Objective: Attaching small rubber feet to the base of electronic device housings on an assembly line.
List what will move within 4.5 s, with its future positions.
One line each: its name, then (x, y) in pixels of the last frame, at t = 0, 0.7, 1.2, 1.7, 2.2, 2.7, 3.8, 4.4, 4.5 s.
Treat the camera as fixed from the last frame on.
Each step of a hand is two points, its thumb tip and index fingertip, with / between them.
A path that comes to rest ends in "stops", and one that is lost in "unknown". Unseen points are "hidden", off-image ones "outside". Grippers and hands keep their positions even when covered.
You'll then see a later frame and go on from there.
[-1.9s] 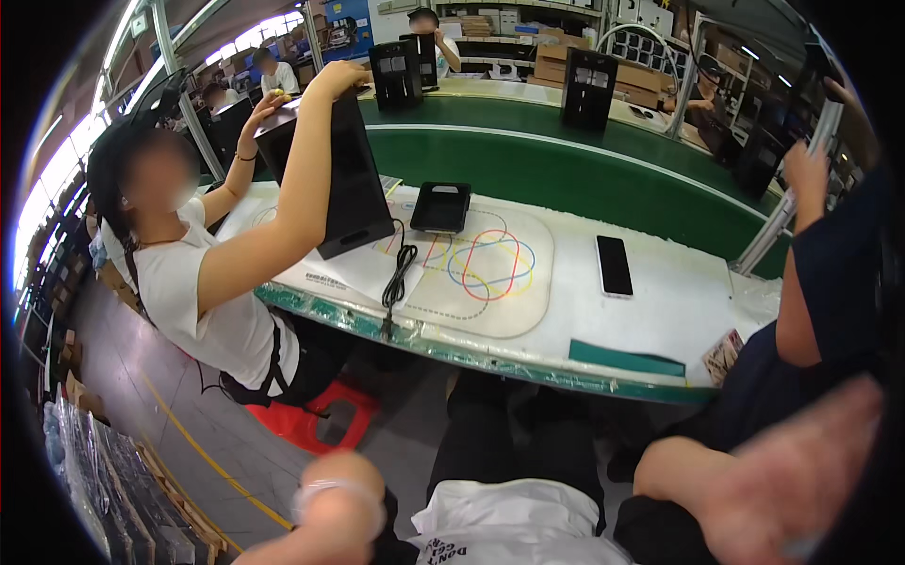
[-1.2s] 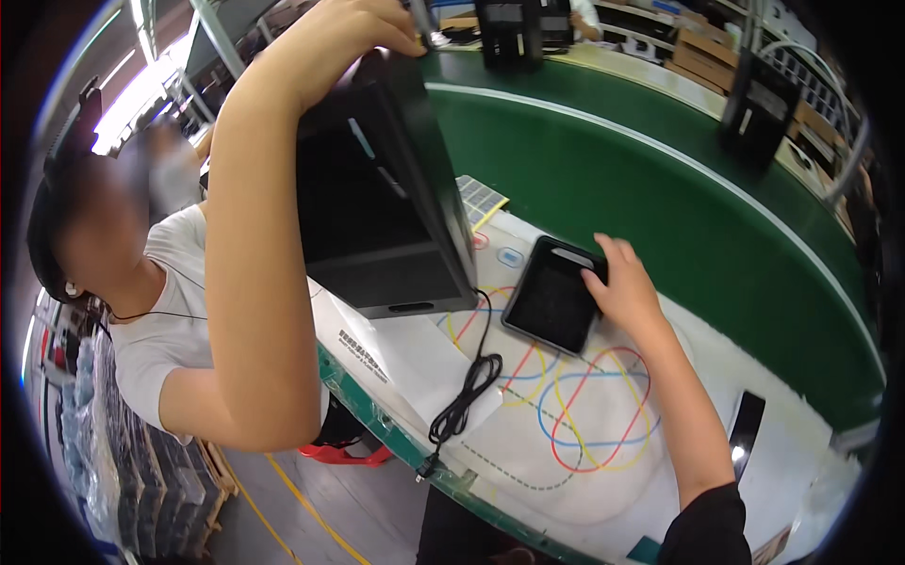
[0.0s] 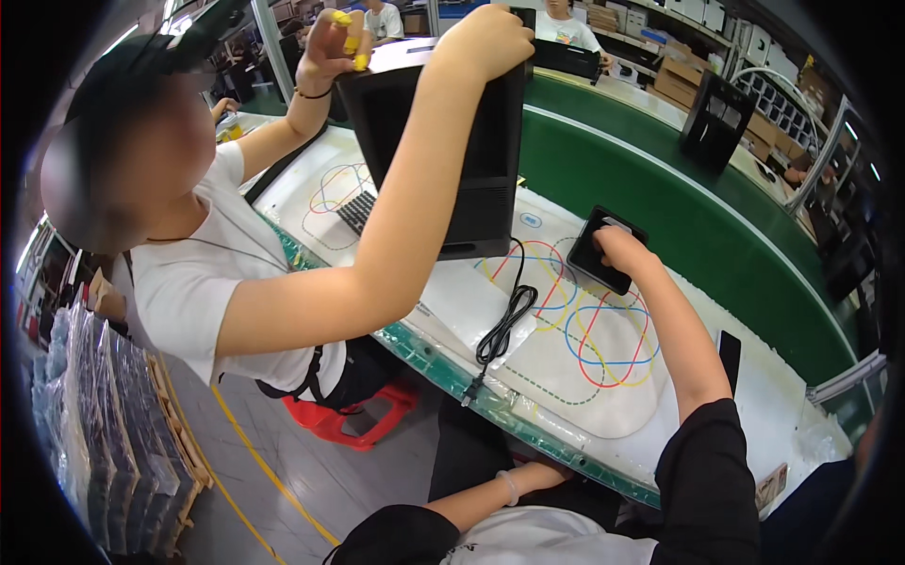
small black rubber foot: hidden hidden (572, 340) (631, 345) (610, 297) (599, 292) (483, 211) (476, 206) (475, 206)
left hand: (576, 469)/(576, 461) (536, 509)/(560, 511) (516, 364)/(542, 356) (569, 263)/(569, 269) (550, 261)/(548, 256) (464, 334)/(469, 338) (458, 163)/(431, 159) (451, 177)/(424, 160) (454, 177)/(427, 160)
right hand: (606, 260)/(599, 248) (593, 244)/(588, 238) (590, 339)/(584, 327) (634, 351)/(630, 342) (620, 304)/(615, 295) (614, 294)/(589, 271) (494, 215)/(491, 211) (480, 221)/(483, 208) (481, 221)/(484, 209)

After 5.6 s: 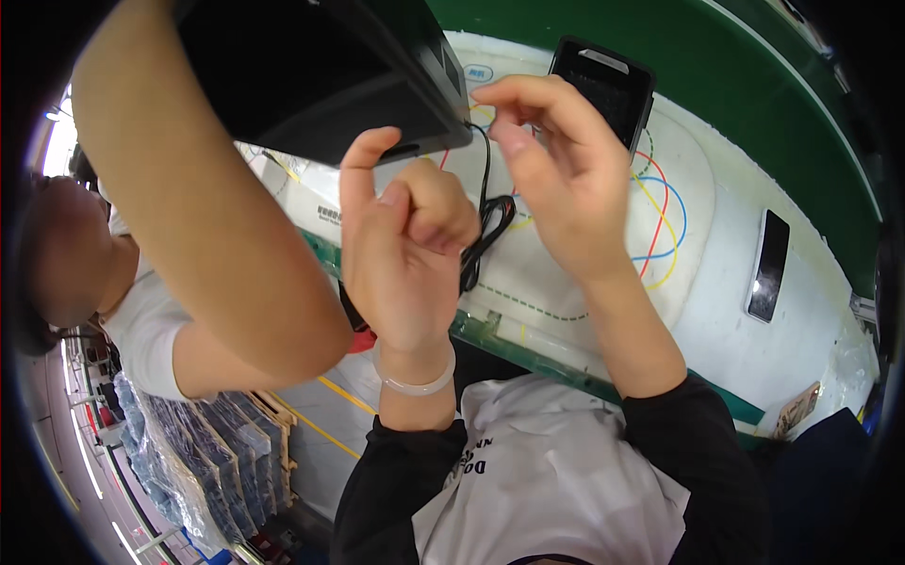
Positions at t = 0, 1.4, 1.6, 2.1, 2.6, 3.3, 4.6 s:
black device housing with cord: (325, 73) (325, 73) (325, 73) (325, 73) (325, 73) (325, 73) (311, 144)
small black rubber foot: hidden (555, 260) (491, 166) (456, 205) (466, 200) hidden hidden
left hand: (381, 188)/(394, 132) (304, 294)/(342, 273) (287, 292)/(320, 272) (243, 255)/(224, 232) (228, 174)/(230, 158) (217, 238)/(231, 201) (384, 159)/(301, 145)
right hand: (492, 151)/(487, 104) (561, 274)/(554, 235) (501, 179)/(492, 155) (479, 209)/(469, 196) (487, 197)/(472, 179) (456, 209)/(461, 91) (502, 180)/(491, 171)

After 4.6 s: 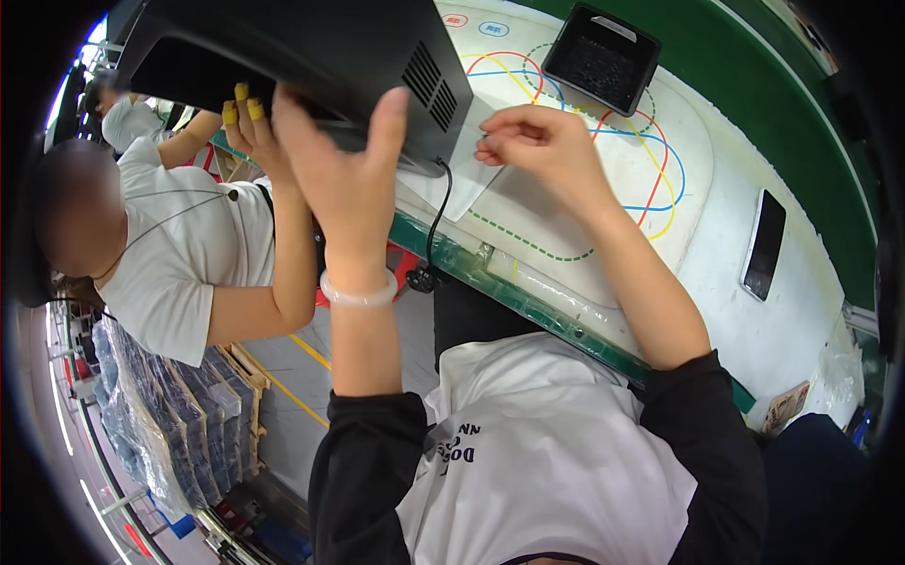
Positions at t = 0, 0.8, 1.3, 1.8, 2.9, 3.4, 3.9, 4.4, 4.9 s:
black device housing with cord: (311, 73) (305, 92) (306, 86) (267, 97) (404, 34) (421, 29) (461, 17) (583, 86) (534, 138)
left hand: (383, 96)/(299, 79) (231, 32)/(229, 61) (242, 36)/(239, 69) (365, 103)/(284, 110) (468, 94)/(428, 91) (433, 156)/(413, 142) (479, 132)/(546, 114) (532, 157)/(554, 131) (480, 209)/(469, 188)
right hand: (498, 140)/(488, 131) (452, 186)/(451, 171) (449, 182)/(449, 137) (450, 196)/(484, 75) (494, 159)/(520, 74) outside outside (746, 17)/outside (660, 195)/(649, 167)

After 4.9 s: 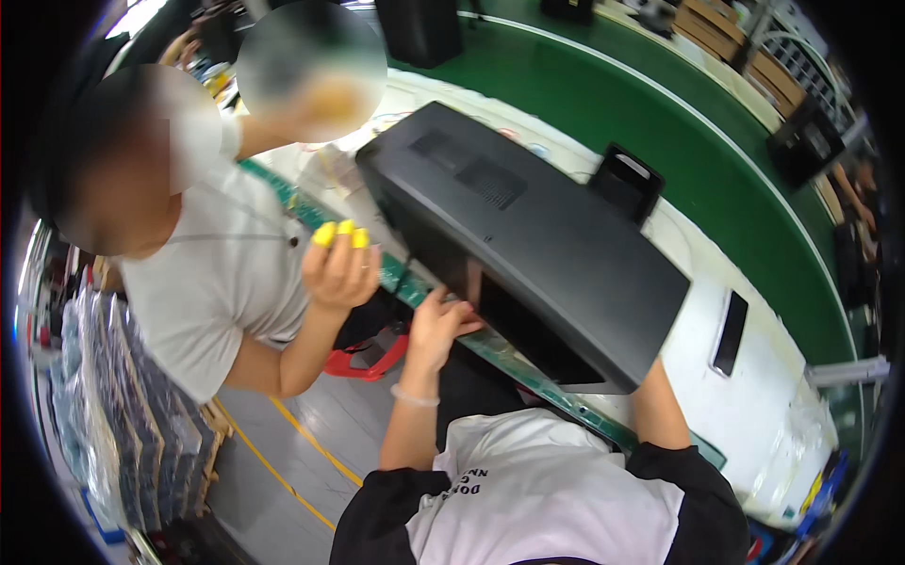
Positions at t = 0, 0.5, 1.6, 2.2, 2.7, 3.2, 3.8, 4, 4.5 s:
black device housing with cord: (520, 243) (472, 292) (520, 284) (555, 275) (572, 286) (575, 290) (571, 292) (571, 292) (536, 265)
small black rubber foot: hidden hidden (675, 213) (621, 256) (598, 288) (603, 286) hidden hidden hidden
left hand: (464, 306)/(455, 285) (429, 346)/(397, 310) (477, 340)/(410, 294) (508, 343)/(438, 297) (527, 347)/(454, 293) (530, 351)/(458, 292) (538, 348)/(459, 295) (539, 347)/(462, 293) (523, 335)/(459, 296)
right hand: (632, 297)/(622, 272) (609, 209)/(604, 202) (679, 230)/(685, 192) (631, 254)/(621, 237) (619, 277)/(604, 264) (627, 275)/(606, 264) (640, 279)/(638, 279) (635, 290)/(635, 290) (575, 337)/(567, 274)

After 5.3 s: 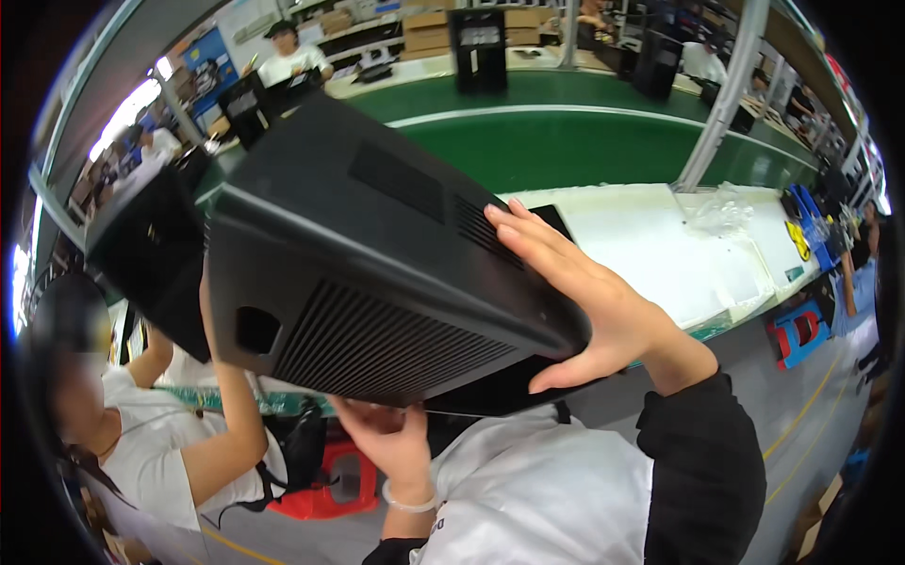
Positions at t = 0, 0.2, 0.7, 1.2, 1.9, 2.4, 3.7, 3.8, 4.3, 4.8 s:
black device housing with cord: (389, 261) (603, 87) (422, 48) (448, 105) (469, 116) stops
smartphone: (552, 226) (552, 226) (552, 226) (552, 226) (597, 233) (655, 230) stops
small black rubber foot: hidden hidden hidden hidden hidden hidden (379, 306) (376, 306) (342, 306) (330, 317)
left hand: (416, 406)/(332, 380) (381, 326)/(281, 291) (362, 123)/(330, 71) (415, 148)/(389, 110) (350, 266)/(351, 262) (373, 261)/(369, 252) (398, 323)/(371, 309) (378, 353)/(357, 339) (309, 410)/(299, 401) (268, 402)/(266, 387)
right hand: (535, 381)/(503, 228) (526, 278)/(538, 142) (475, 104)/(492, 52) (493, 139)/(504, 101) (583, 286)/(575, 265) (646, 219)/(637, 208) (419, 318)/(408, 306) (408, 312)/(401, 304) (361, 307)/(352, 304) (355, 331)/(343, 320)

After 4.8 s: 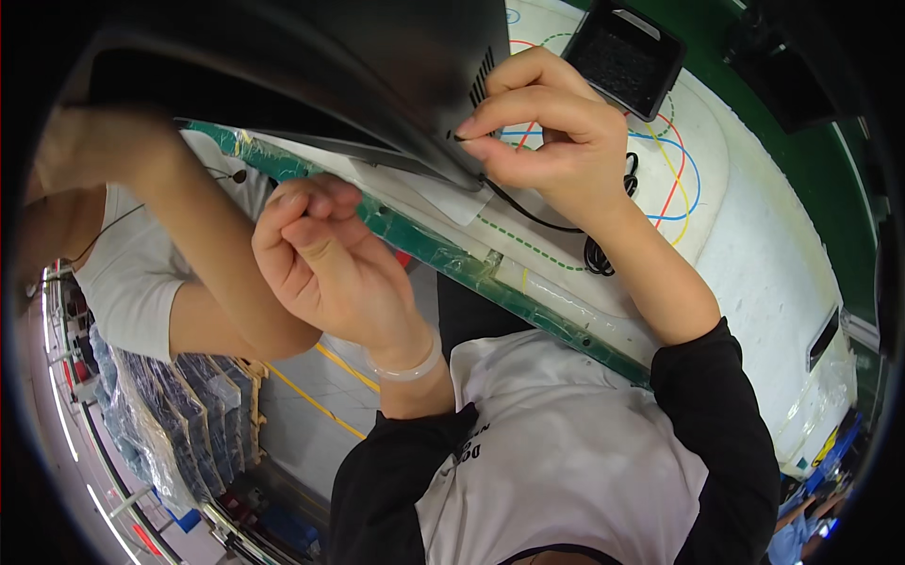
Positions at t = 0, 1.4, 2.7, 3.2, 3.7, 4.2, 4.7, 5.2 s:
black device housing with cord: (325, 78) (325, 78) (325, 78) (330, 56) (326, 53) (333, 46) (348, 41) (274, 27)
small black rubber foot: (460, 137) hidden hidden (361, 57) (361, 57) (361, 57) (361, 57) hidden
small black rubber foot: hidden hidden (485, 131) (464, 143) (449, 147) hidden hidden hidden
left hand: (290, 230)/(298, 198) (333, 158)/(345, 146) (259, 169)/(263, 136) (309, 11)/(203, 49) (310, 12)/(227, 60) outside/(237, 61) outside/(258, 42) (290, 74)/(271, 78)
right hand: (480, 147)/(473, 130) (421, 121)/(440, 59) (499, 141)/(489, 128) (482, 151)/(480, 137) (466, 149)/(473, 138) (477, 149)/(479, 138) (472, 147)/(473, 121) (427, 143)/(438, 105)

